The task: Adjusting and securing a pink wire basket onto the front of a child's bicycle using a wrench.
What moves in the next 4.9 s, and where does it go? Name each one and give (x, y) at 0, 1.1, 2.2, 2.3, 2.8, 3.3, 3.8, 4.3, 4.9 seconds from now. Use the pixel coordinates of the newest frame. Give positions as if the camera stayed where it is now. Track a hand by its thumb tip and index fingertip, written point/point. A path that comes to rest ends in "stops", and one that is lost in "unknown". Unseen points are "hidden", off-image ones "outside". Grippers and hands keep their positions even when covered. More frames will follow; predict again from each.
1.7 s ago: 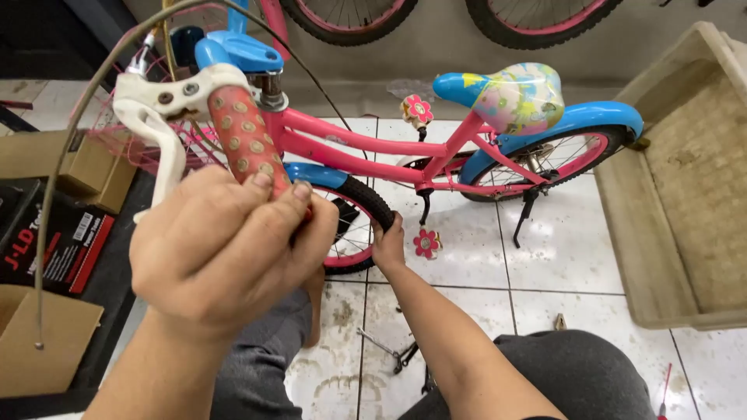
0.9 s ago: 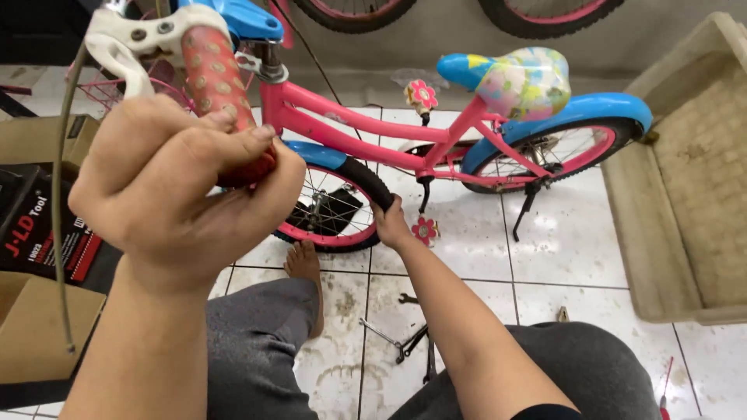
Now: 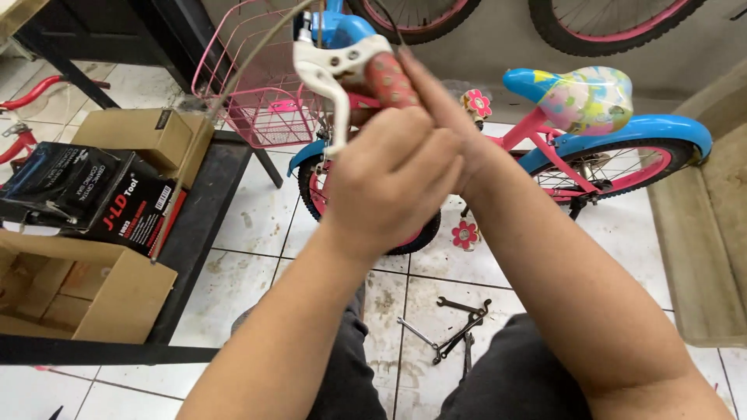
pink and blue child's bicycle with basket: (449, 146) (419, 154) (435, 153) (437, 154) (421, 141) (447, 150) (448, 157) (449, 161) (463, 160)
bicycle front wheel with pink rim: (327, 192) (327, 192) (327, 192) (327, 192) (327, 192) (364, 202) (354, 199) (349, 206) (353, 209)
left hand: (459, 147)/(456, 142) (283, 153)/(244, 121) (299, 123)/(272, 105) (304, 123)/(272, 106) (316, 120)/(281, 121) (313, 119)/(280, 117) (318, 123)/(278, 125) (318, 121)/(281, 123) (334, 124)/(299, 128)
right hand: (406, 54)/(347, 81) (427, 79)/(405, 78) (513, 70)/(498, 70) (527, 63)/(495, 62) (449, 129)/(439, 145) (422, 214)/(433, 191) (417, 201)/(431, 176) (413, 207)/(422, 180) (408, 206)/(428, 198)

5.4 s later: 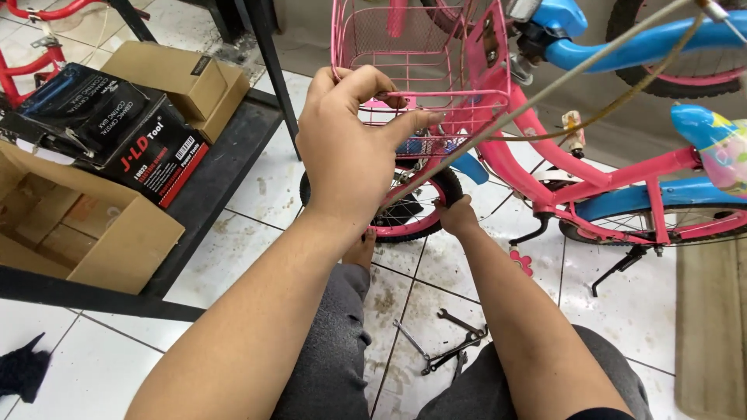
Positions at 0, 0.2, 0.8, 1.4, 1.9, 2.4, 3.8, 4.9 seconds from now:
pink and blue child's bicycle with basket: (531, 177) (534, 181) (540, 177) (545, 177) (552, 185) (546, 187) (550, 190) (548, 179)
bicycle front wheel with pink rim: (397, 201) (401, 202) (408, 197) (404, 197) (412, 196) (409, 200) (385, 192) (385, 180)
left hand: (440, 117)/(394, 113) (446, 123)/(402, 122) (450, 129)/(411, 131) (452, 132)/(407, 133) (448, 136)/(413, 134) (448, 132)/(410, 133) (360, 87)/(308, 43) (388, 187)/(392, 107)
right hand: (437, 204)/(459, 202) (434, 207)/(455, 212) (436, 209)/(445, 209) (435, 202)/(443, 214) (397, 207)/(406, 207) (406, 206)/(415, 205) (425, 205)/(421, 208) (415, 206)/(412, 205)

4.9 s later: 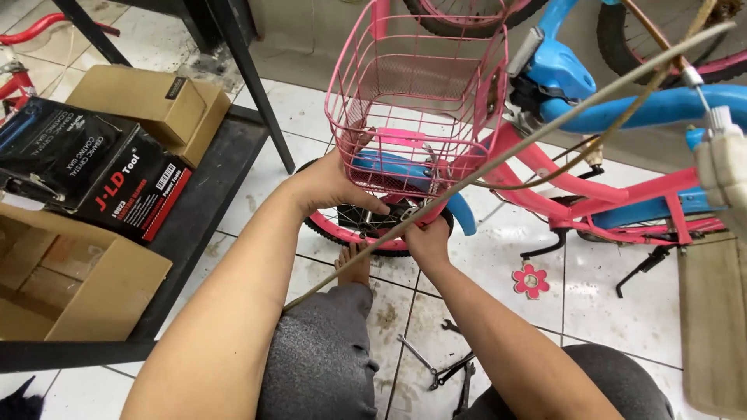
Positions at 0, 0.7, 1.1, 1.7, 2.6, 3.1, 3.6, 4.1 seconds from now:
pink and blue child's bicycle with basket: (549, 196) (539, 195) (536, 199) (534, 194) (532, 192) (535, 191) (534, 185) (539, 188)
bicycle front wheel with pink rim: (376, 210) (368, 212) (364, 213) (363, 217) (359, 209) (362, 210) (359, 208) (364, 211)
left hand: (380, 218)/(376, 130) (376, 206)/(351, 120) (372, 210)/(348, 122) (375, 211)/(354, 139) (339, 205)/(312, 137) (306, 206)/(303, 179) (301, 201)/(305, 180) (302, 185)/(296, 150)
right hand: (410, 229)/(407, 228) (393, 214)/(397, 231) (393, 215)/(398, 232) (387, 222)/(398, 234) (413, 187)/(419, 174) (412, 188)/(420, 182) (422, 190)/(422, 184) (423, 179)/(427, 161)

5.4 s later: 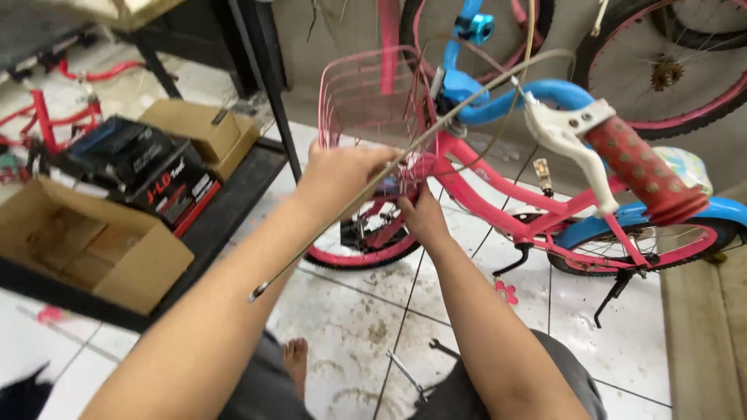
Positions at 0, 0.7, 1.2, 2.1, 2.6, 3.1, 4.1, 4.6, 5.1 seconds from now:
pink and blue child's bicycle with basket: (508, 208) (493, 205) (494, 205) (472, 200) (466, 205) (503, 204) (492, 201) (514, 202) (519, 203)
left hand: (384, 173)/(396, 162) (388, 153)/(374, 92) (358, 145)/(350, 108) (340, 143)/(338, 93) (329, 167)/(331, 133) (363, 176)/(373, 145) (364, 161)/(367, 140) (379, 169)/(381, 128) (374, 173)/(381, 121)
right hand: (399, 200)/(409, 190) (405, 199)/(403, 197) (412, 198)/(409, 195) (409, 197)/(407, 194) (397, 198)/(385, 199) (409, 186)/(424, 194) (400, 187)/(412, 199) (407, 192)/(421, 195) (402, 188)/(415, 185)

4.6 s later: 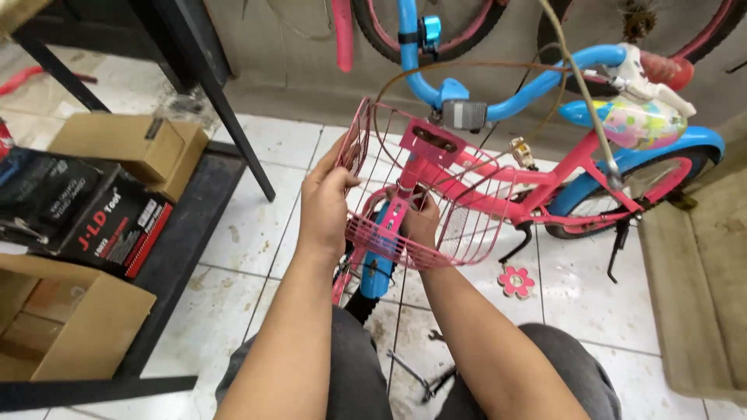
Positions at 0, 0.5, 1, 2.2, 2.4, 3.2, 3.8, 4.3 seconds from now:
pink and blue child's bicycle with basket: (508, 192) (514, 195) (521, 211) (505, 203) (504, 204) (501, 207) (511, 203) (510, 202)
bicycle front wheel with pink rim: (362, 292) (362, 292) (362, 292) (362, 292) (362, 292) (334, 287) (339, 291) (338, 285)
left hand: (356, 183)/(351, 132) (351, 191)/(350, 126) (366, 186)/(371, 125) (335, 192)/(335, 149) (277, 187)/(290, 175) (329, 304)/(326, 281) (325, 294)/(321, 275) (328, 288)/(322, 266)
right hand: (387, 190)/(402, 190) (381, 187)/(394, 181) (385, 187)/(405, 181) (383, 212)/(390, 197) (385, 211)/(395, 199) (391, 207)/(401, 199) (399, 208)/(410, 197) (399, 208)/(412, 199)

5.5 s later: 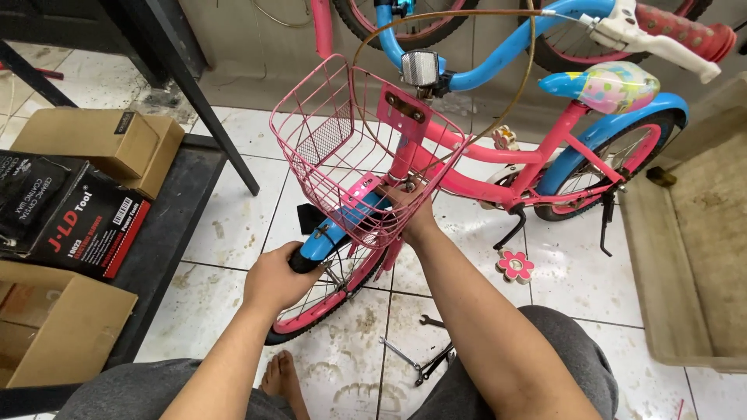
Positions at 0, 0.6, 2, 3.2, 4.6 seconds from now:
pink and blue child's bicycle with basket: (484, 175) (460, 166) (406, 166) (409, 172) (418, 172)
bicycle front wheel with pink rim: (329, 274) (330, 276) (318, 259) (342, 278) (350, 279)
left hand: (321, 270)/(308, 254) (320, 267)/(308, 251) (311, 244)/(297, 244) (313, 242)/(294, 246) (318, 248)/(288, 241)
right hand: (372, 189)/(390, 176) (365, 184)/(378, 182) (344, 188)/(357, 188) (436, 295)/(440, 287) (444, 303)/(445, 306)

